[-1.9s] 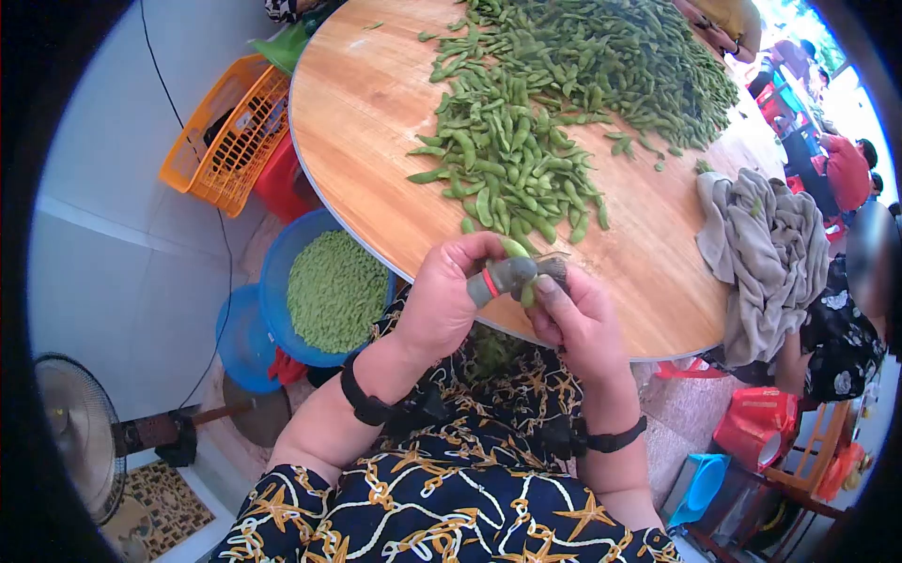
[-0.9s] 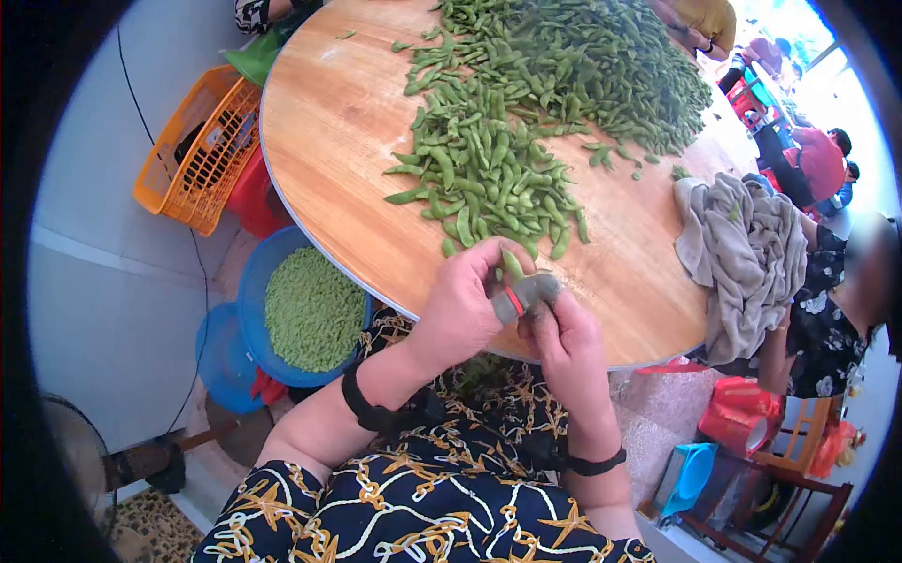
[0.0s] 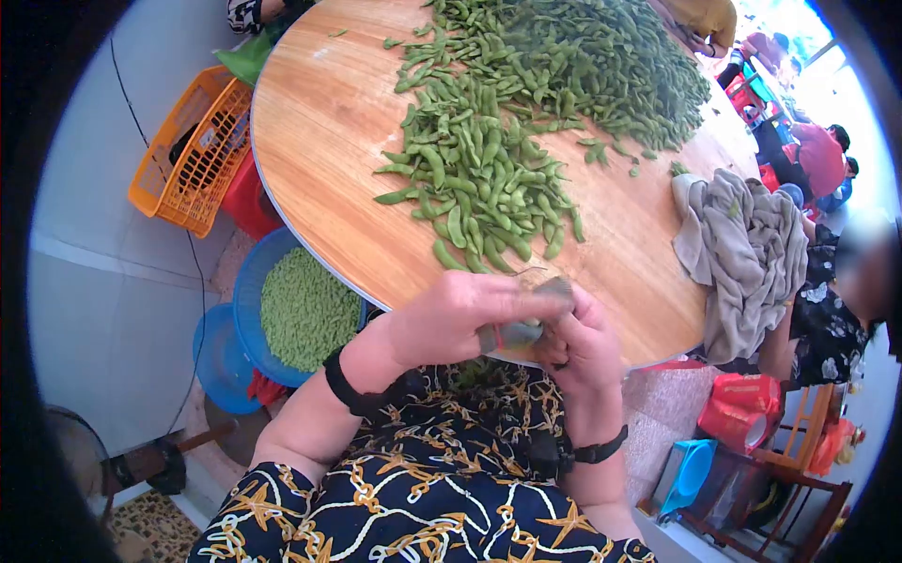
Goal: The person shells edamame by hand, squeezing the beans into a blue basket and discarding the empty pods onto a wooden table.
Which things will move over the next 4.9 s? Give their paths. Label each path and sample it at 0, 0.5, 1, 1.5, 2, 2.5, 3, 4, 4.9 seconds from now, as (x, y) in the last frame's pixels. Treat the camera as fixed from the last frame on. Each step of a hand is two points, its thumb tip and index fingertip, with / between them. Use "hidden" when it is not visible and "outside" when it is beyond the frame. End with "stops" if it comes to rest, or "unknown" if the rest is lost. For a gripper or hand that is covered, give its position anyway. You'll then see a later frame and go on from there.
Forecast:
green edamame pod: (530, 321) (545, 351) hidden hidden hidden hidden hidden hidden hidden
green edamame pod: (554, 243) (554, 243) (558, 245) (505, 316) (478, 366) (482, 339) (472, 354) hidden hidden
green edamame pod: (447, 256) (447, 256) (447, 256) (447, 256) (447, 256) (447, 256) (447, 256) (492, 301) (488, 283)
left hand: (528, 321)/(557, 271) (513, 305)/(521, 296) (510, 301)/(520, 287) (498, 302)/(501, 294) (469, 349)/(484, 341) (483, 315)/(483, 312) (483, 329)/(476, 310) (490, 285)/(492, 275) (505, 304)/(501, 256)
right hand: (549, 300)/(539, 304) (577, 314)/(567, 312) (577, 246)/(589, 248) (528, 320)/(510, 334) (501, 353)/(477, 365) (498, 336)/(482, 352) (492, 332)/(486, 347) (516, 321)/(502, 342) (511, 300)/(500, 314)

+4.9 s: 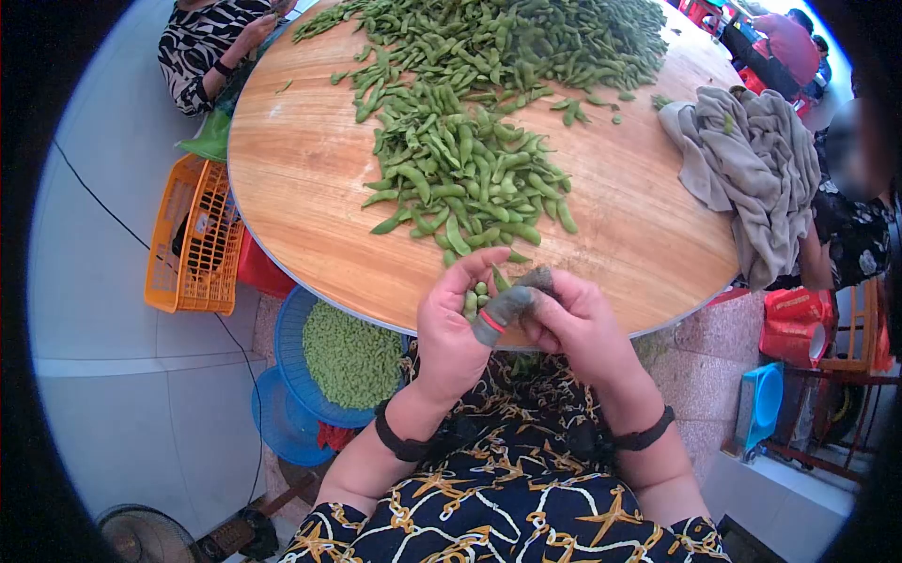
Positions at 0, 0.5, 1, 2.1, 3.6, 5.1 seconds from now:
green edamame pod: (502, 281) (508, 310) (492, 417) hidden hidden hidden
green edamame pod: (450, 259) (450, 259) (450, 259) (502, 313) (506, 268) hidden
left hand: (522, 299)/(504, 252) (503, 323)/(509, 274) (406, 338)/(409, 318) (492, 299)/(505, 291) (513, 287)/(515, 248) (461, 270)/(466, 268)
right hand: (527, 292)/(521, 310) (521, 306)/(522, 302) (485, 403)/(483, 398) (535, 321)/(526, 349) (531, 286)/(533, 284) (549, 314)/(546, 294)

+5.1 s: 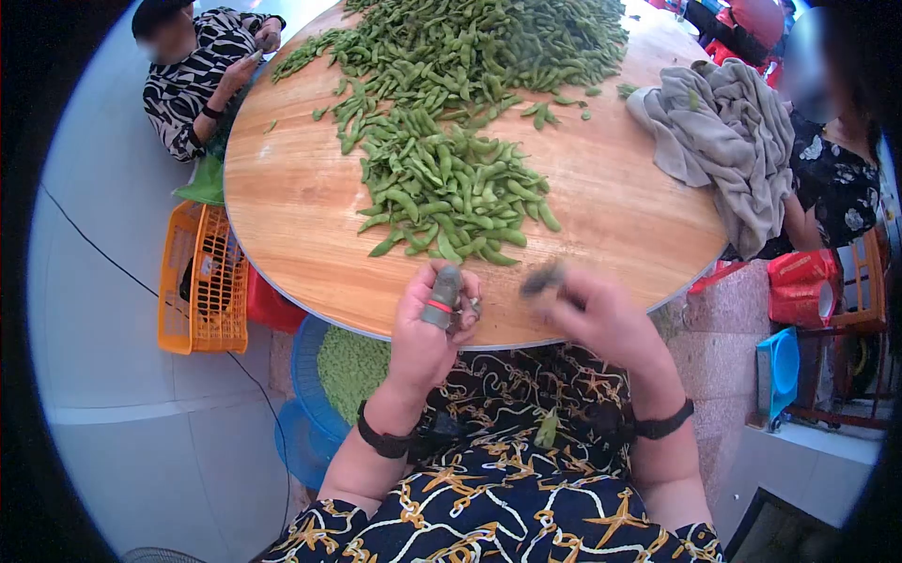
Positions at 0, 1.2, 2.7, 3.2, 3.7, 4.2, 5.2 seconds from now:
green edamame pod: (496, 256) (502, 316) (508, 344) (503, 329) hidden hidden hidden
green edamame pod: hidden (493, 259) (493, 259) (493, 259) (489, 266) (502, 294) (484, 294)
left hand: (453, 278)/(456, 275) (497, 300)/(498, 301) (498, 341)/(507, 305) (480, 315)/(484, 301) (495, 310)/(503, 275) (492, 284)/(495, 275) (491, 316)/(484, 284)
right hand: (538, 307)/(533, 290) (520, 318)/(526, 343) (513, 301)/(511, 312) (522, 306)/(526, 318) (516, 284)/(530, 272) (531, 293)/(524, 319) (511, 305)/(515, 328)

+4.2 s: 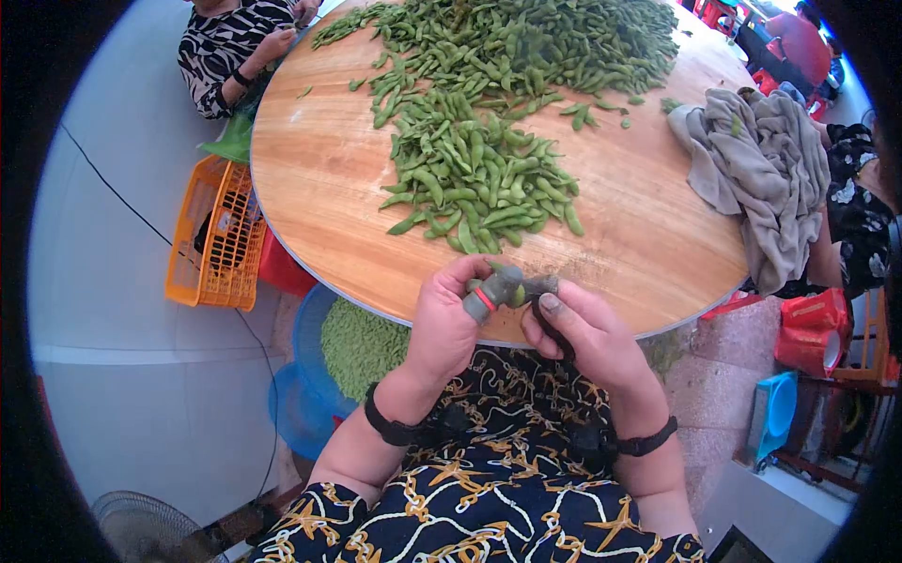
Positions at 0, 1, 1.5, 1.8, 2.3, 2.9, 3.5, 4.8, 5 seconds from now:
green edamame pod: (516, 293) (497, 290) (490, 320) (499, 327) hidden hidden hidden hidden hidden
green edamame pod: hidden (481, 250) (481, 250) (481, 250) (490, 251) (508, 280) (501, 303) (490, 272) (472, 263)
left hand: (508, 281)/(512, 272) (502, 313)/(499, 280) (489, 333)/(494, 294) (478, 323)/(490, 311) (456, 287)/(462, 264) (513, 292)/(511, 278) (497, 313)/(509, 296) (516, 284)/(505, 262) (503, 275)/(503, 259)
right hand: (546, 296)/(534, 322) (524, 305)/(524, 329) (503, 310)/(506, 305) (512, 301)/(511, 313) (503, 275)/(519, 258) (540, 298)/(535, 326) (529, 315)/(521, 333) (529, 283)/(534, 292) (519, 277)/(518, 297)

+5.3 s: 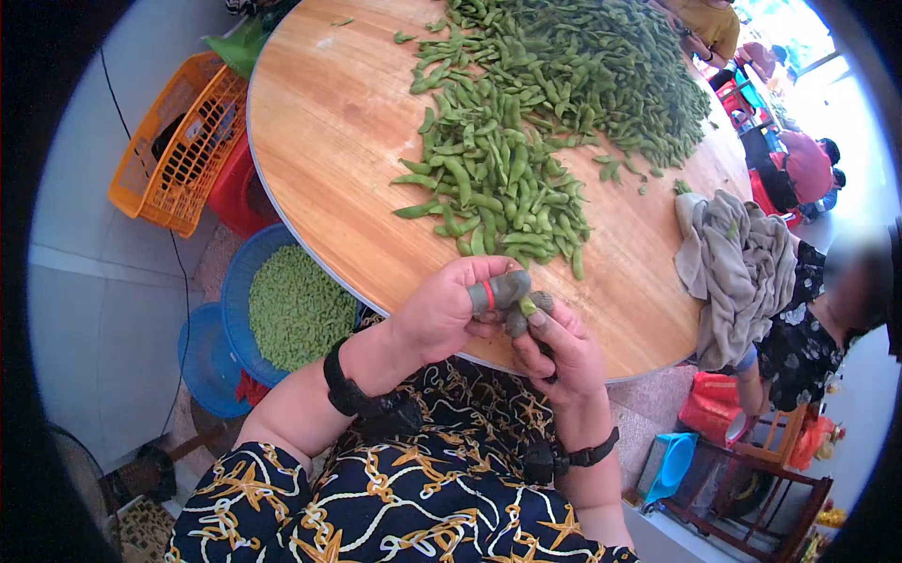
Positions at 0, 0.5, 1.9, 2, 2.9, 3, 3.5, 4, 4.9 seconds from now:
green edamame pod: (526, 303) (530, 304) (531, 349) (532, 347) hidden hidden hidden hidden hidden
green edamame pod: hidden hidden hidden hidden hidden hidden (541, 277) (536, 314) (507, 316)
left hand: (517, 284)/(523, 281) (528, 317)/(520, 309) (531, 327)/(528, 315) (532, 332)/(529, 320) (378, 313)/(388, 301) (334, 321)/(339, 311) (496, 323)/(497, 266) (535, 302)/(533, 302) (515, 348)/(514, 330)
right hand: (537, 308)/(523, 321) (543, 323)/(544, 322) (533, 358)/(530, 361) (538, 347)/(536, 346) (530, 334)/(531, 332) (531, 294)/(544, 292) (547, 300)/(560, 297) (554, 331)/(534, 346) (522, 340)/(512, 348)

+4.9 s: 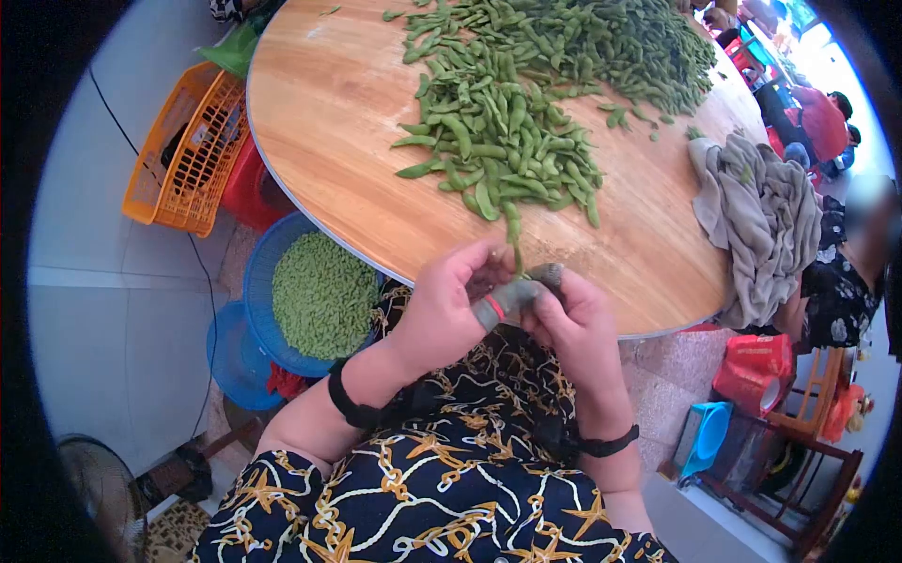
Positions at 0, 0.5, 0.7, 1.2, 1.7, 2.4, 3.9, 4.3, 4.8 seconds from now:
green edamame pod: (512, 222) (513, 230) (520, 252) (531, 284) (544, 292) hidden hidden hidden hidden
green edamame pod: hidden hidden hidden hidden hidden (417, 190) (511, 300) hidden hidden
green edamame pod: hidden hidden hidden hidden hidden hidden (500, 229) (505, 237) (537, 261)
left hand: (528, 295)/(526, 277) (510, 303)/(516, 280) (518, 291)/(530, 261) (537, 260)/(533, 256) (542, 272)/(539, 264) (400, 197)/(409, 172) (497, 269)/(506, 268) (518, 335)/(532, 331) (528, 264)/(531, 255)
right hand: (536, 288)/(526, 298) (525, 244)/(542, 234) (532, 277)/(534, 278) (560, 285)/(536, 304) (558, 290)/(545, 309) (494, 236)/(499, 239) (537, 290)/(541, 285) (520, 253)/(537, 249) (568, 284)/(548, 301)

